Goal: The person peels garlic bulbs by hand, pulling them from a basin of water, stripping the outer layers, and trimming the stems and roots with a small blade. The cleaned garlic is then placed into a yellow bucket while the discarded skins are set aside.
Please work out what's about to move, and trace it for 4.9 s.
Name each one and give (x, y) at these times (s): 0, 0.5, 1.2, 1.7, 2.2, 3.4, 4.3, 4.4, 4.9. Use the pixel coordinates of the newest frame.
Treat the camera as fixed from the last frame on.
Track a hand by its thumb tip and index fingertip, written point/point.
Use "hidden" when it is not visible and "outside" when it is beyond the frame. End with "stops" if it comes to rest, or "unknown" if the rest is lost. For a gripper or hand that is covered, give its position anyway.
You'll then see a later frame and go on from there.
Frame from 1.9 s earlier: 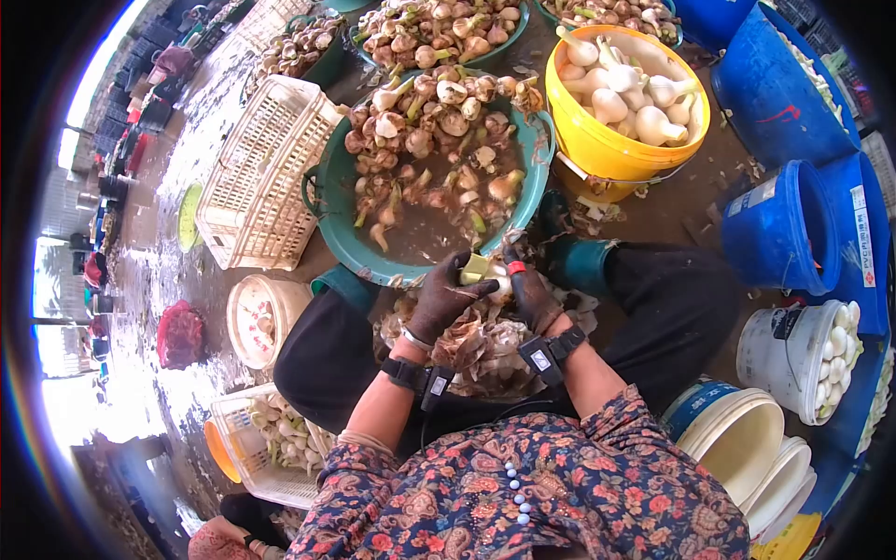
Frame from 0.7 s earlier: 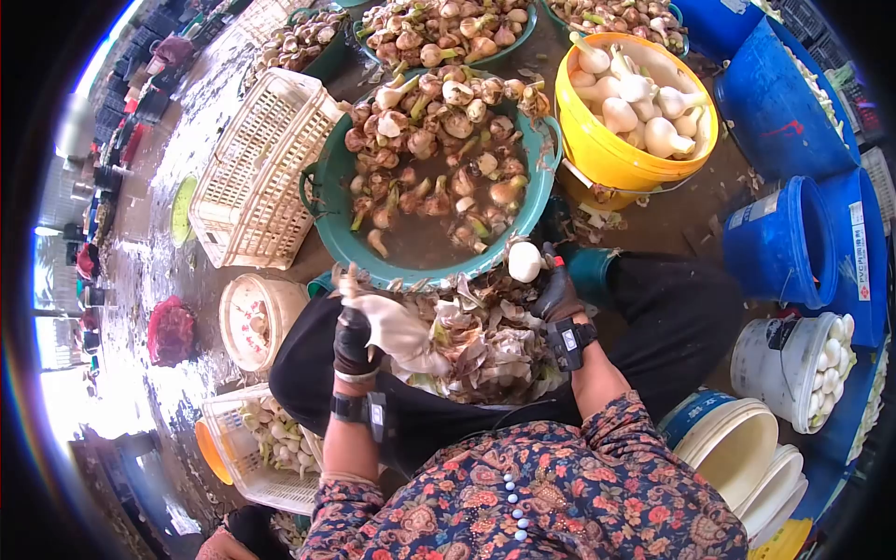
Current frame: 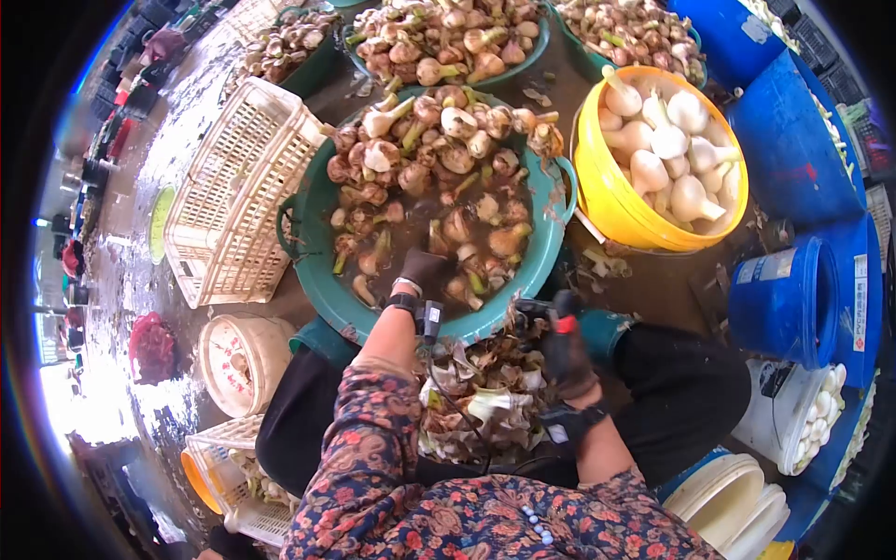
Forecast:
garlic bulb: hidden (489, 356) (506, 380) (481, 382) (485, 364) hidden hidden hidden hidden
garlic bulb: hidden hidden hidden hidden (450, 339) (480, 329) (489, 368) (496, 376) (457, 378)
small thin blade: hidden (468, 374) (468, 396) hidden hidden (456, 343) hidden hidden hidden
left hand: (454, 257)/(433, 229) (502, 380)/(493, 332) (490, 386)/(481, 346) (457, 367)/(459, 348) (435, 388)/(443, 367) (487, 344)/(483, 315) (480, 384)/(477, 352) (479, 383)/(484, 364) (440, 367)/(441, 356)
right hand: (565, 302)/(529, 304) (505, 334)/(514, 344) (517, 368)/(497, 352) (502, 394)/(485, 357) (498, 349)/(493, 338) (498, 314)/(500, 322) (503, 346)/(478, 353) (494, 361)/(476, 367) (464, 401)/(453, 371)

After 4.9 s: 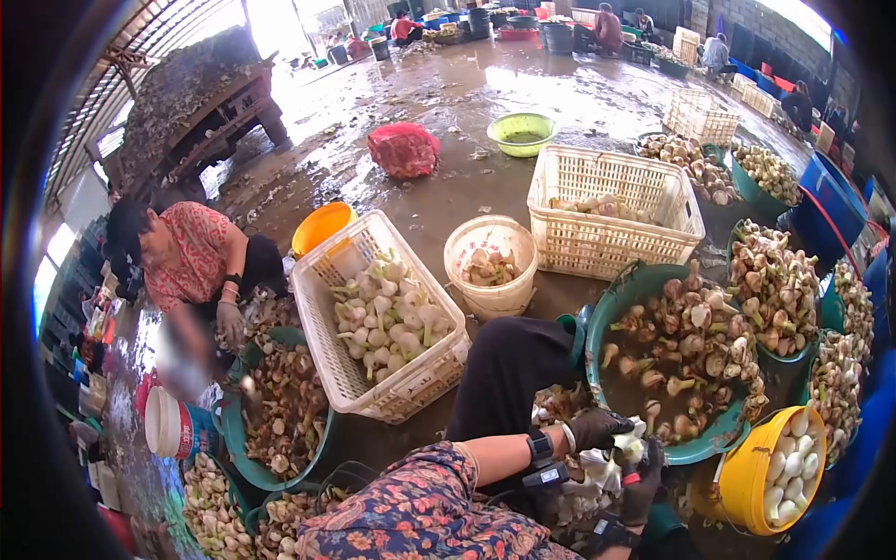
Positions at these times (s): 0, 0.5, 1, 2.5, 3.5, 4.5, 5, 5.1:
garlic bulb: (630, 447) (644, 468) (753, 471) hidden hidden hidden hidden hidden
small garlic bulb: (609, 354) (609, 354) hidden (646, 459) (621, 457) (645, 461) (670, 268) hidden
left hand: (628, 433)/(629, 430) (633, 445)/(633, 444) (622, 379)/(624, 354) (644, 469)/(653, 455) (627, 458)/(627, 454) (591, 470)/(603, 458) (682, 321)/(690, 323) (675, 365)/(670, 363)
right hand: (634, 457)/(647, 440) (660, 470)/(653, 458) (725, 482)/(720, 460) (620, 470)/(620, 461) (642, 460)/(640, 455) (674, 467)/(660, 459) (675, 461)/(652, 453) (676, 455)/(656, 448)

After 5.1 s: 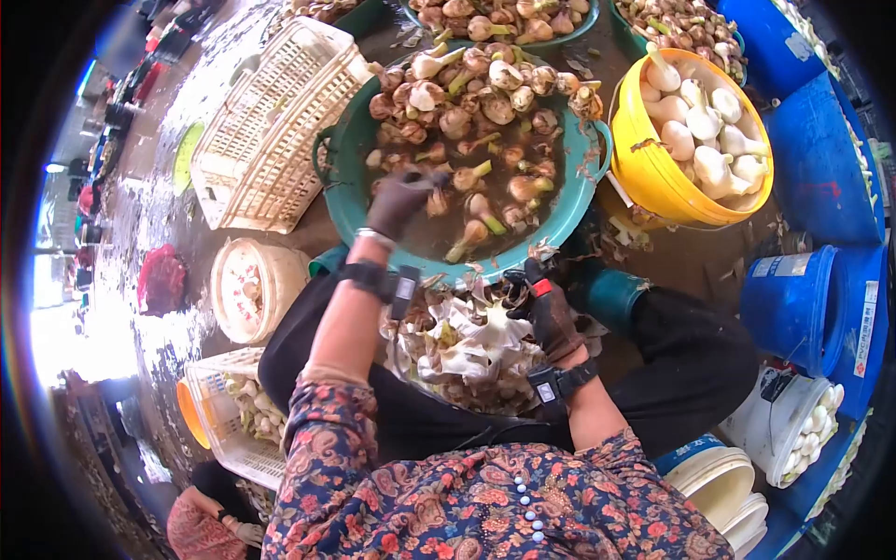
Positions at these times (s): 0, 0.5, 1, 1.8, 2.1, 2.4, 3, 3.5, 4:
garlic bulb: (473, 235) (499, 237) (506, 304) (496, 304) (470, 309) (529, 280) (701, 135) hidden hidden
garlic bulb: hidden hidden hidden hidden hidden hidden hidden (520, 247) (509, 286)
small thin blade: hidden hidden (489, 333) hidden hidden hidden hidden hidden (485, 305)
left hand: (438, 177)/(436, 176) (499, 249)/(501, 221) (515, 325)/(507, 289) (479, 304)/(482, 291) (455, 283)/(469, 284) (448, 319)/(445, 307) (472, 248)/(477, 217) (530, 263)/(525, 245) (518, 305)/(512, 280)
right hand: (536, 261)/(510, 272) (537, 255)/(506, 278) (519, 283)/(525, 300) (511, 293)/(502, 277) (496, 325)/(490, 293) (557, 264)/(537, 269) (681, 224)/(647, 207) (538, 248)/(540, 255) (528, 275)/(524, 285)

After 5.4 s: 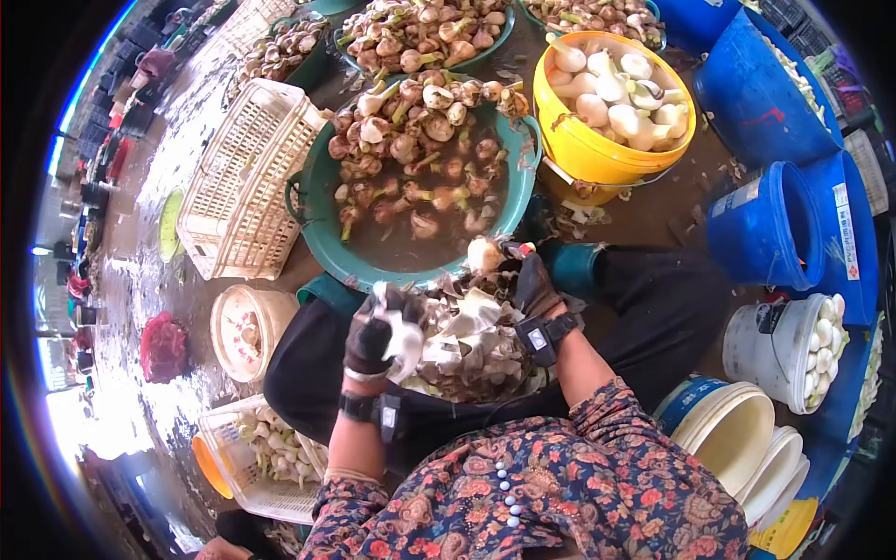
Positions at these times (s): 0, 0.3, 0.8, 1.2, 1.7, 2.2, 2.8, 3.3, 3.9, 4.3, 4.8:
garlic bulb: (484, 255) (468, 283) (466, 271) (459, 279) (472, 274) (478, 295) (478, 299) (480, 291) (476, 277) (474, 288) (486, 263)
small thin blade: hidden (418, 294) (418, 300) (418, 305) (421, 310) (423, 314) (436, 332) (431, 337) (400, 322) (434, 319) hidden
left hand: (408, 330)/(416, 307) (450, 277)/(450, 260) (464, 319)/(458, 313) (445, 280)/(438, 268) (469, 341)/(461, 334) (457, 301)/(457, 295) (474, 322)/(460, 288) (462, 308)/(445, 288) (439, 302)/(439, 302) (459, 309)/(452, 299) (449, 360)/(433, 343)
right hand: (515, 248)/(492, 247) (485, 260)/(480, 255) (481, 257)/(477, 246) (482, 264)/(468, 250) (493, 253)/(479, 246) (488, 265)/(472, 261) (486, 267)/(468, 259) (488, 269)/(472, 259) (488, 256)/(475, 252) (479, 259)/(469, 258) (513, 233)/(498, 240)

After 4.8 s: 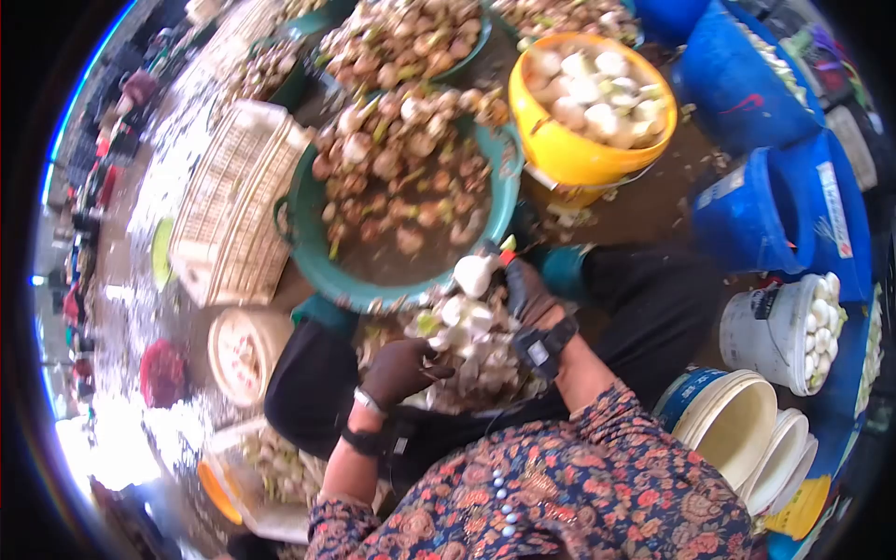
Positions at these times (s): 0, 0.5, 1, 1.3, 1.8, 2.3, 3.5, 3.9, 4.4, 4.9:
garlic bulb: (475, 273) (571, 123) stops
garlic bulb: hidden hidden hidden hidden (409, 238) (409, 238) (457, 282) (463, 307) (455, 312) (458, 295)
left hand: (444, 372)/(427, 356) (542, 131)/(514, 104) (588, 57)/(583, 44) (568, 39)/(566, 40) (484, 282)/(481, 268) (404, 259)/(396, 252) (473, 293)/(461, 266) (458, 301)/(466, 300) (438, 299)/(457, 303) (447, 314)/(453, 291)
right hand: (498, 242)/(484, 251) (634, 94)/(629, 103) (628, 100)/(621, 94) (635, 75)/(637, 79) (606, 212)/(602, 206) (586, 132)/(594, 123) (475, 261)/(471, 272) (483, 277)/(485, 301) (479, 288)/(483, 312) (489, 269)/(470, 296)

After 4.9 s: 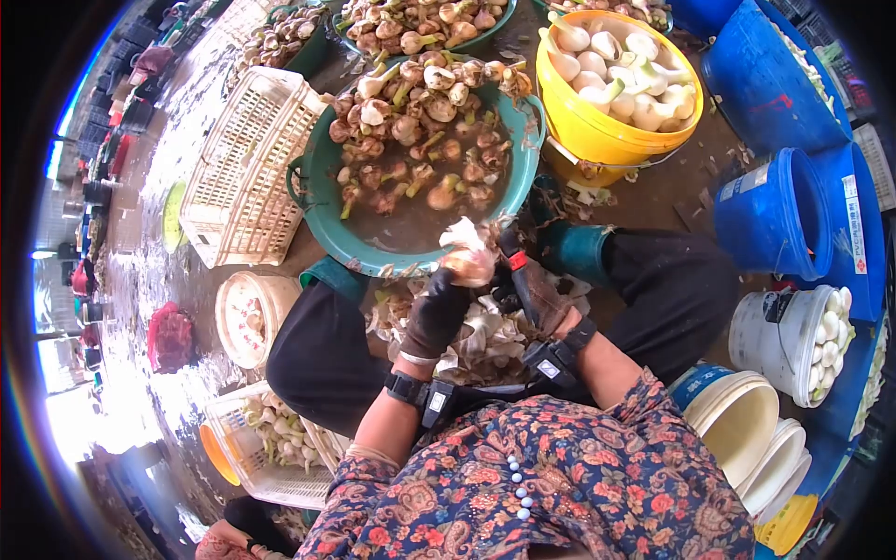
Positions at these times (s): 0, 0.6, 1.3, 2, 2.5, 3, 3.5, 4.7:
garlic bulb: (470, 265) (491, 288) (471, 295) (474, 279) (468, 286) (469, 269) (485, 278) (490, 262)
small thin blade: hidden (452, 297) (444, 301) (435, 306) (439, 316) (443, 327) hidden (442, 296)
left hand: (459, 283)/(466, 260) (476, 285)/(475, 275) (449, 269)/(455, 269) (454, 285)/(459, 297) (460, 319)/(453, 292) (462, 291)/(435, 259) (459, 324)/(462, 307) (465, 279)/(452, 268)
right hand: (505, 240)/(483, 267) (491, 248)/(478, 266) (472, 280)/(464, 271) (479, 298)/(467, 264) (481, 290)/(462, 268) (500, 259)/(464, 256) (496, 258)/(477, 257) (497, 237)/(474, 242)

